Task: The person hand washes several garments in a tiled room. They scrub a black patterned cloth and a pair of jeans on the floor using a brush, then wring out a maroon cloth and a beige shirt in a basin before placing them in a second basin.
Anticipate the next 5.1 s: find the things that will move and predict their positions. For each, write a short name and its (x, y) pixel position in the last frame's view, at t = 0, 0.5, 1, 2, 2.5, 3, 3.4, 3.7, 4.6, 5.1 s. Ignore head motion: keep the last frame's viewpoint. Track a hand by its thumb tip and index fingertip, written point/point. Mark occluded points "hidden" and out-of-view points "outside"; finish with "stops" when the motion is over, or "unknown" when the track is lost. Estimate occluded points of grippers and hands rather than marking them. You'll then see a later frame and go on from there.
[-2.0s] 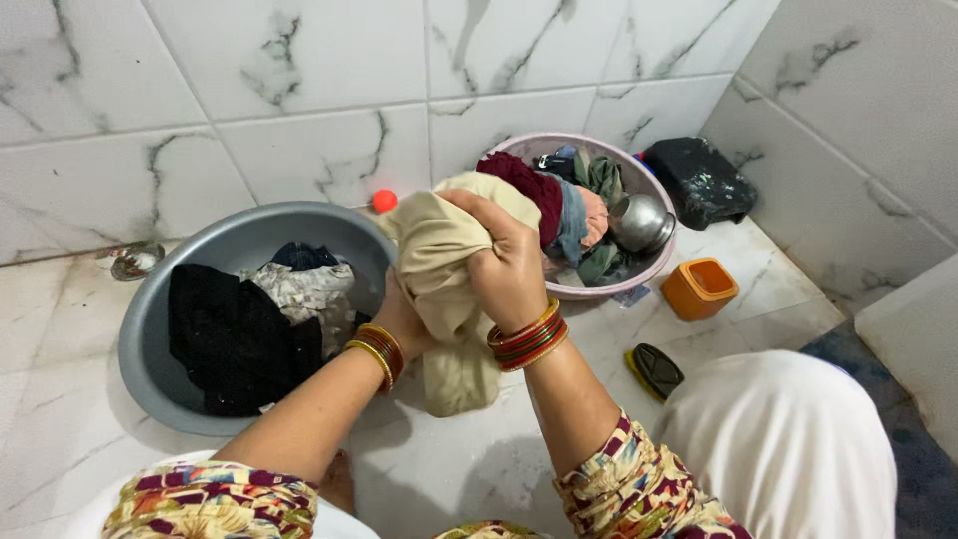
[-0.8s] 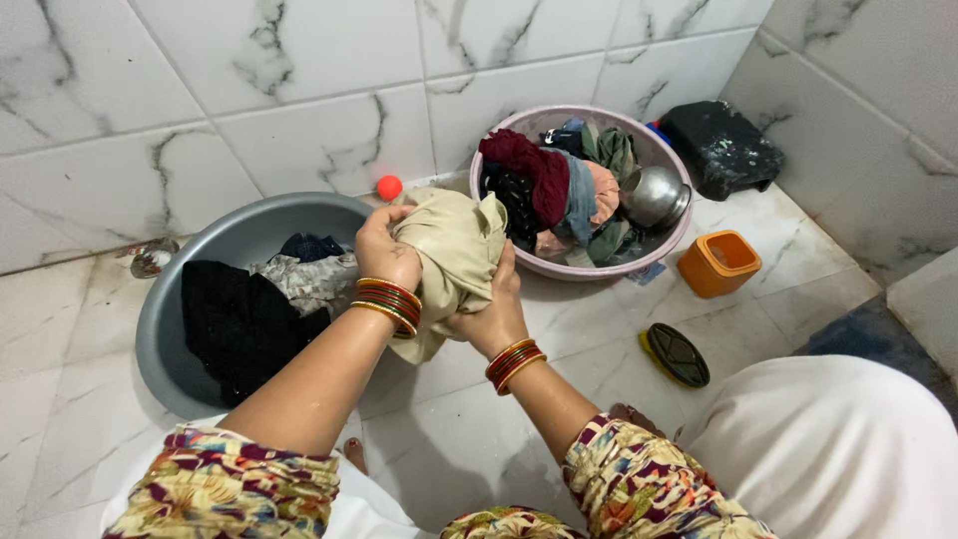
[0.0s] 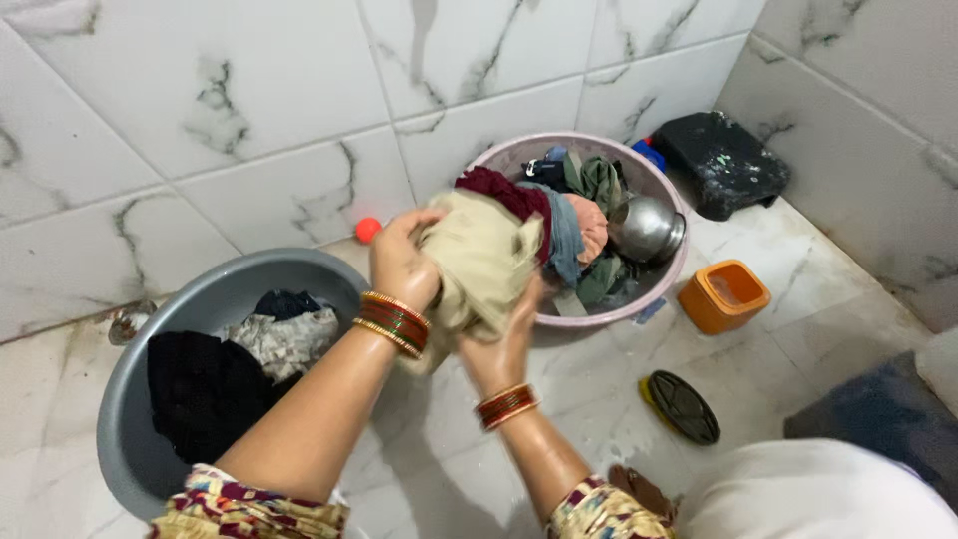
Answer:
beige shirt: (479, 266) (583, 157) stops
grey plastic basin: (239, 374) (239, 374) (245, 360) (301, 387) (301, 387) (301, 387) (301, 387) (301, 387) (272, 384) (270, 389)
dark blue denim shorts: (286, 304) (286, 304) (286, 304) (370, 345) (363, 430) (325, 355) (314, 369) (314, 382) (376, 313) (392, 308)
left hand: (433, 247)/(440, 209) (414, 317)/(405, 287) (354, 403)/(353, 403) (357, 463)/(359, 464) (354, 417)/(341, 400) (315, 358)/(297, 333) (281, 354)/(265, 362) (273, 333)/(284, 331) (399, 438)/(383, 416) (393, 423)/(392, 406)
right hand: (448, 312)/(539, 262) (485, 297)/(498, 270) (410, 354)/(401, 346) (399, 385)/(397, 370) (372, 427)/(392, 395) (262, 312)/(298, 289) (324, 294)/(347, 292) (316, 341)/(325, 333) (427, 251)/(422, 244) (457, 269)/(449, 252)

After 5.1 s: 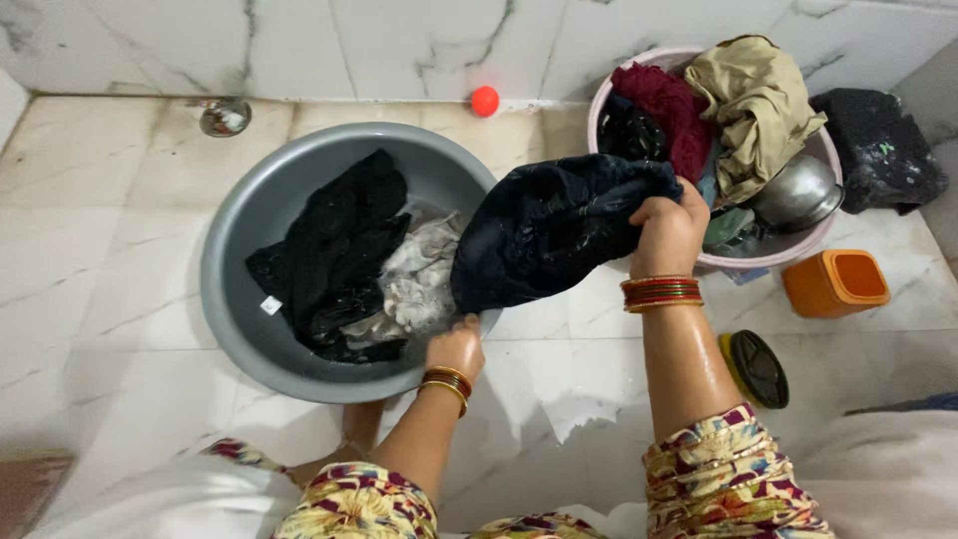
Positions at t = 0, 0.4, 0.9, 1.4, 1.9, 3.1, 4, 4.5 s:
grey plastic basin: (353, 262) (306, 199) (302, 187) stops
dark blue denim shorts: (557, 228) (562, 212) (664, 287) (628, 311) (657, 353) (528, 329) stops
yellow and black scrub brush: (756, 368) (756, 368) (756, 368) (756, 368) (756, 368) hidden (757, 398) (633, 353)
left hand: (468, 336)/(467, 319) (413, 277)/(413, 266) (571, 260)/(534, 247) (586, 218)/(568, 210) (603, 277)/(619, 265) (521, 334)/(512, 299) (509, 346)/(500, 310) (441, 338)/(426, 313)
right hand: (645, 207)/(644, 184) (677, 213)/(672, 200) (712, 230)/(703, 234) (739, 304)/(754, 309) (797, 315)/(784, 305) (616, 233)/(618, 232) (690, 364)/(729, 333) (637, 358)/(655, 353)

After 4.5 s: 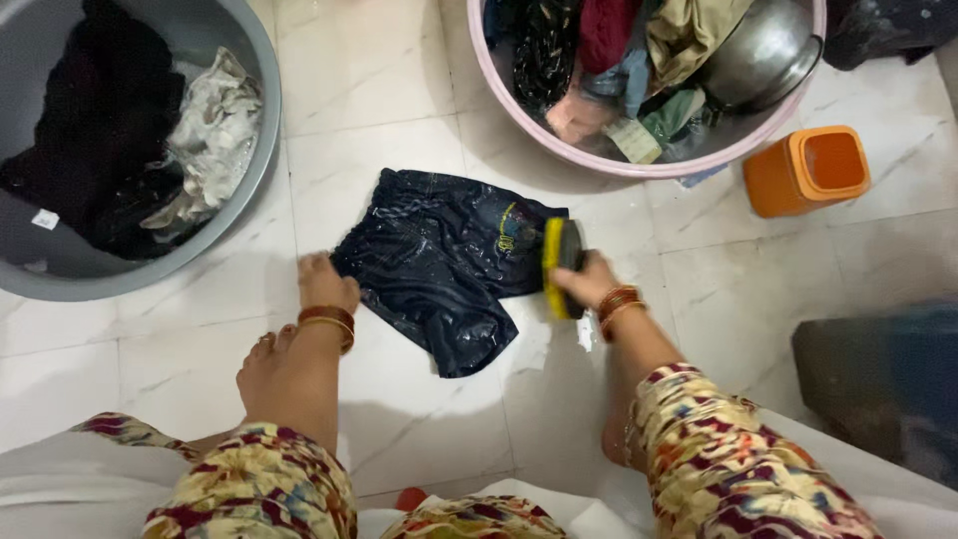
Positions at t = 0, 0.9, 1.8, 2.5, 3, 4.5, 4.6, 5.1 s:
dark blue denim shorts: (442, 262) (456, 260) (423, 268) (373, 164) (426, 234) (383, 263) (381, 263) (403, 247)
yellow and black scrub brush: (563, 268) (465, 350) (548, 234) (580, 133) (544, 267) (444, 221) (464, 203) (420, 328)
left hand: (347, 281)/(326, 256) (376, 320)/(364, 308) (332, 263)/(336, 274) (286, 234)/(286, 249) (358, 276)/(342, 279) (291, 273)/(266, 283) (288, 270)/(261, 277) (395, 353)/(348, 286)
right hand: (554, 277)/(582, 266) (418, 359)/(447, 359) (510, 247)/(515, 241) (544, 158)/(555, 145) (496, 285)/(549, 237) (415, 254)/(420, 188) (424, 238)/(434, 174) (398, 337)/(407, 299)

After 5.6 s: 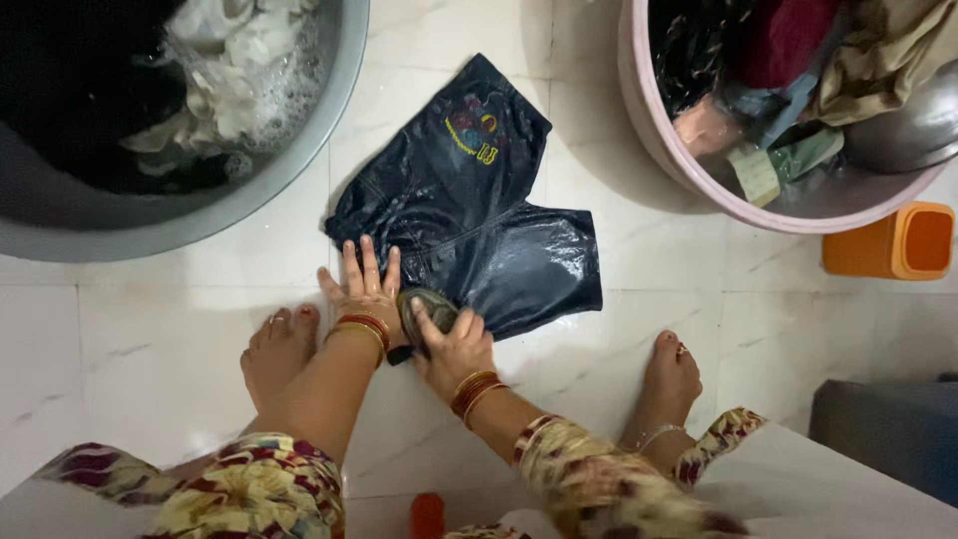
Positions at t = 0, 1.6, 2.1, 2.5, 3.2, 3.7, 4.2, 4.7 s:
dark blue denim shorts: (467, 222) (466, 217) (460, 217) (459, 230) (462, 230) (456, 239) (461, 306) (461, 304)
yellow and black scrub brush: (427, 317) (424, 317) (473, 271) (644, 222) (617, 202) (577, 238) (532, 318) (499, 206)
left hand: (428, 346)/(391, 252) (417, 330)/(394, 237) (429, 348)/(386, 247) (433, 355)/(388, 254) (434, 354)/(389, 251) (431, 363)/(400, 266) (392, 280)/(371, 263) (407, 331)/(363, 260)
right hand: (445, 329)/(462, 281) (430, 354)/(438, 292) (468, 332)/(486, 248) (608, 238)/(648, 206) (586, 224)/(628, 187) (553, 270)/(579, 218) (513, 328)/(538, 277) (483, 255)/(502, 193)

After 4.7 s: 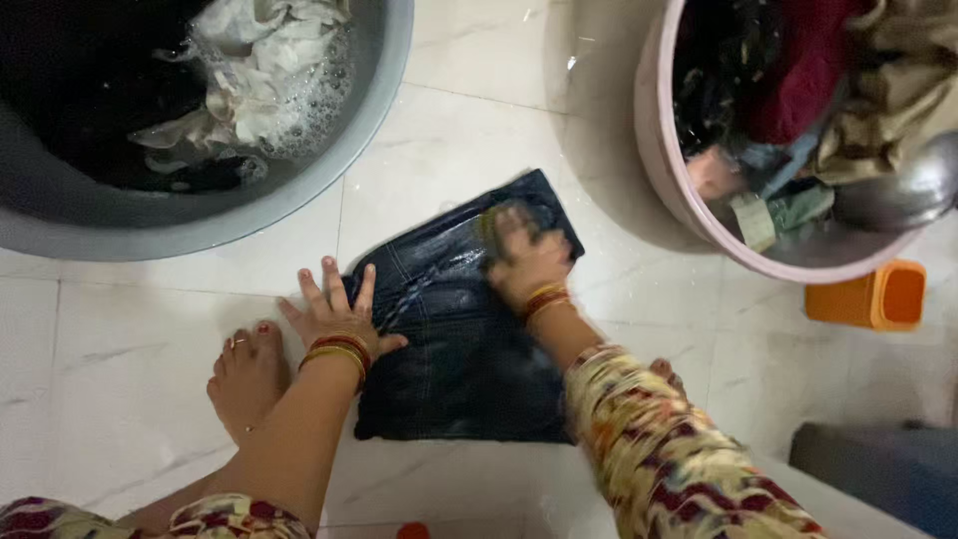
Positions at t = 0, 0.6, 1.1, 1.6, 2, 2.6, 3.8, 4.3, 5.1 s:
dark blue denim shorts: (464, 322) (479, 319) (470, 320) (456, 323) (464, 311) (473, 305) (475, 279) (496, 240) (461, 245)
yellow and black scrub brush: (512, 229) (575, 194) (517, 216) (442, 260) (498, 189) (596, 193) (629, 333) (417, 246) (533, 210)
left hand: (408, 344)/(370, 267) (412, 340)/(377, 265) (411, 335)/(375, 263) (408, 331)/(373, 261) (411, 335)/(374, 263) (408, 326)/(373, 254) (374, 307)/(372, 299) (400, 289)/(373, 229) (402, 289)/(378, 242)
right hand: (492, 276)/(516, 217) (545, 218)/(572, 173) (495, 247)/(533, 216) (441, 298)/(451, 252) (475, 238)/(501, 191) (576, 220)/(631, 178) (660, 309)/(626, 306) (414, 289)/(425, 233) (500, 259)/(510, 197)

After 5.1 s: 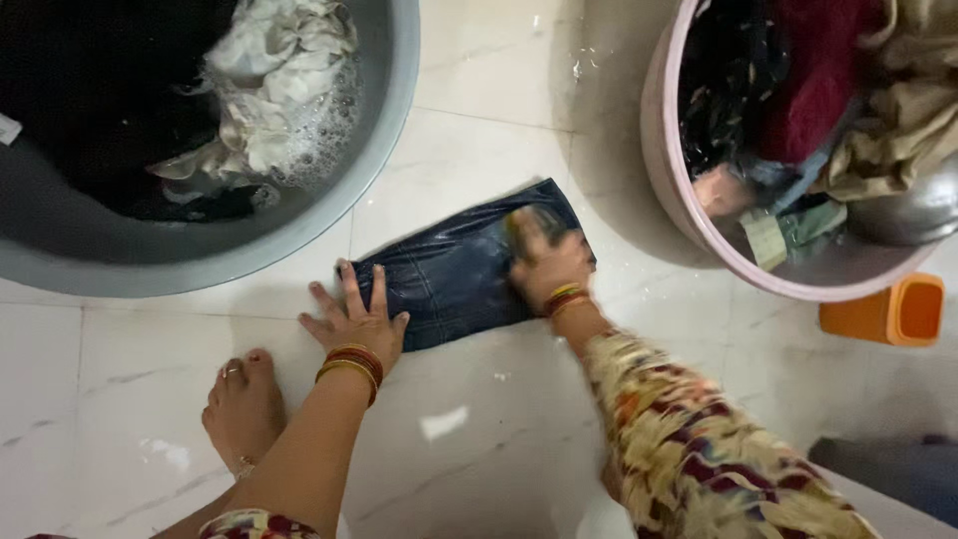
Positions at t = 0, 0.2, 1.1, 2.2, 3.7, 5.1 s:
dark blue denim shorts: (464, 269) (458, 272) (454, 260) (530, 310) (469, 273) (533, 297)
yellow and black scrub brush: (533, 231) (548, 223) (544, 194) (743, 263) (579, 206) (662, 338)
left hand: (407, 317)/(381, 271) (406, 318)/(380, 272) (398, 307)/(371, 260) (409, 282)/(417, 283) (400, 322)/(372, 275) (486, 334)/(494, 329)
right hand: (503, 282)/(510, 219) (518, 255)/(542, 205) (521, 228)/(538, 167) (805, 242)/(743, 221) (559, 235)/(584, 186) (525, 374)/(562, 267)

